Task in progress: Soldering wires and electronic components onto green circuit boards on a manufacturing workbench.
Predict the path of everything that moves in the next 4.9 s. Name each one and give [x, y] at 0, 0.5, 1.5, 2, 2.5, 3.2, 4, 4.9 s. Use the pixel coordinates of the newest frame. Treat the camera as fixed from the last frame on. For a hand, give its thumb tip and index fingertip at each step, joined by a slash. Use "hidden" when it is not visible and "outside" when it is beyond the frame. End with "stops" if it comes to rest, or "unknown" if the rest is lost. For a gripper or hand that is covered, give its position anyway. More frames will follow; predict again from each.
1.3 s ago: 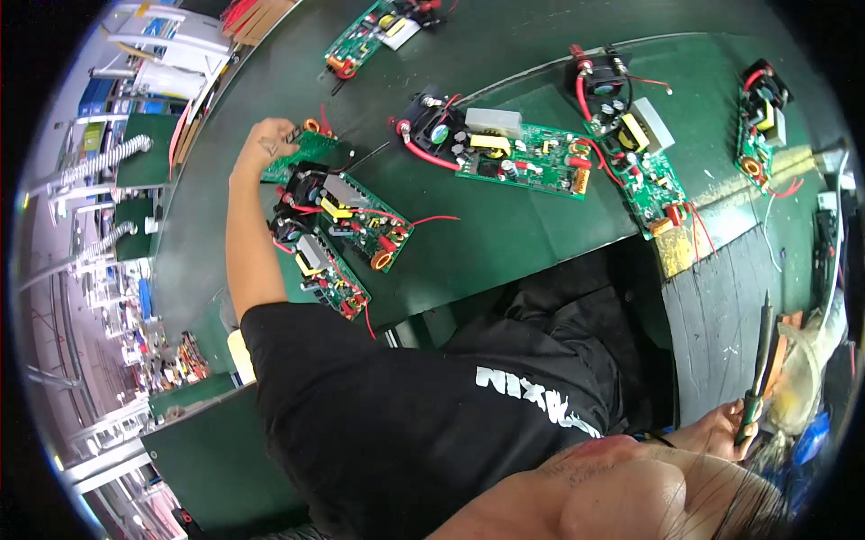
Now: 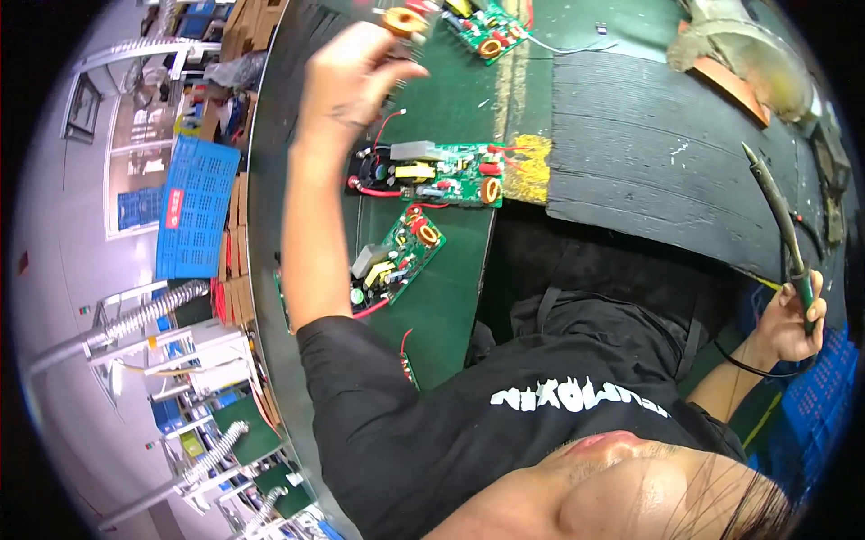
green-handled soldering iron: [785, 232] [767, 206] [758, 206] [766, 199] [766, 202] [767, 202] [755, 206] [736, 206]
green circuit board with fan: [396, 40] [513, 87] [506, 90] stops
black vented socket panel: hidden hidden outside [642, 96] [664, 86] stops
silver solder wire: [565, 50] [565, 50] [565, 50] [575, 49] [586, 48] [475, 26] [652, 148] [648, 136]
left hand: [412, 71]/[397, 53] [548, 111]/[547, 96] outside [616, 61]/[627, 54] [610, 40]/[613, 25] [573, 58]/[591, 37] [644, 148]/[633, 143] [643, 140]/[629, 139]
right hand: [820, 323]/[808, 321] [815, 284]/[801, 281] [806, 275]/[784, 266] [808, 278]/[790, 264] [808, 282]/[791, 265] [810, 283]/[793, 268] [809, 279]/[791, 272] [802, 276]/[777, 272]

